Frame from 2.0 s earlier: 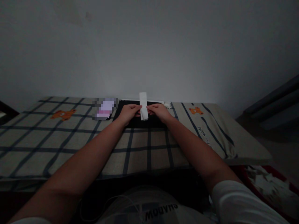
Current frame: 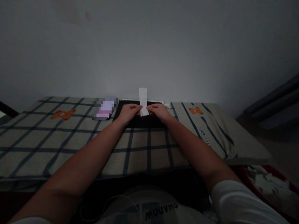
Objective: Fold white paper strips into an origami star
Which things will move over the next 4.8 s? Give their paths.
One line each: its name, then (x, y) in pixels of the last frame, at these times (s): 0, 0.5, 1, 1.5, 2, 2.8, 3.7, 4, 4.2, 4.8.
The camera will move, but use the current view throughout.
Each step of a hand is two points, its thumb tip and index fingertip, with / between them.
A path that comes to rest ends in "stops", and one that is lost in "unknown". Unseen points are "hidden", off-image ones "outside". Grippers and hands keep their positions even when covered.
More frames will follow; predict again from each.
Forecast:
white folded paper: (143, 102) (144, 100) (144, 99) (144, 98) (144, 100) (144, 106) (144, 112) (144, 114) stops

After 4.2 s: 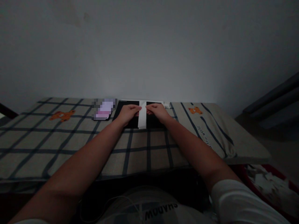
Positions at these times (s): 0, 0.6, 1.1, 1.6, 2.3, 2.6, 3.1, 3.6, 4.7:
white folded paper: (143, 114) (143, 116) (143, 118) (143, 118) (145, 114) (144, 113) (144, 112) (144, 110) (144, 105)

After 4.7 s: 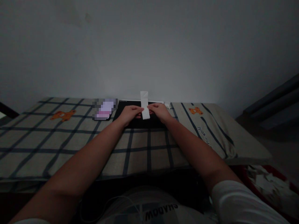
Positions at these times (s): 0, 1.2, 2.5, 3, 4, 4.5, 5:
white folded paper: (145, 105) (145, 100) (143, 105) (143, 106) (145, 104) (145, 105) (144, 99)
left hand: (145, 109)/(144, 110) (145, 110)/(143, 111) (144, 107)/(143, 106) (144, 107)/(144, 107) (141, 104)/(140, 106) (142, 104)/(141, 107) (141, 104)/(140, 105)

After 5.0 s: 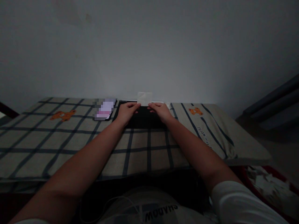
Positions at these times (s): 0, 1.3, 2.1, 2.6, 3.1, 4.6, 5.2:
white folded paper: (144, 100) (143, 104) (143, 109) (143, 109) (142, 109) (145, 115) (144, 114)
left hand: (141, 105)/(140, 105) (143, 108)/(141, 109) (141, 107)/(140, 106) (140, 103)/(141, 106) (141, 107)/(140, 107) (145, 112)/(143, 113) (144, 110)/(140, 112)

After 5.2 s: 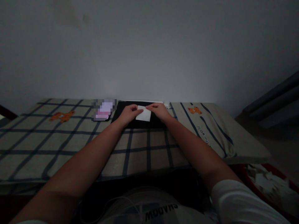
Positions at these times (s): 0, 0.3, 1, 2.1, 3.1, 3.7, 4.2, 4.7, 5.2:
left hand: (144, 110)/(140, 112) (143, 110)/(139, 112) (142, 109)/(142, 110) (139, 106)/(139, 106) (141, 111)/(143, 108) (141, 113)/(144, 110) stops

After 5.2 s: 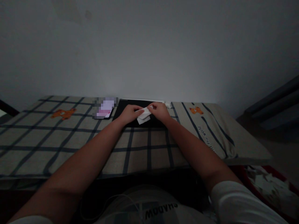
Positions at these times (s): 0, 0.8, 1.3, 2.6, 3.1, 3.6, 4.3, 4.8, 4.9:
white folded paper: (144, 116) (144, 116) (144, 116) (149, 116) (144, 106) stops
left hand: (144, 111)/(145, 111) (144, 111)/(144, 111) (144, 111)/(143, 112) (144, 115)/(145, 115) (138, 107)/(138, 107) (140, 108)/(140, 109) stops

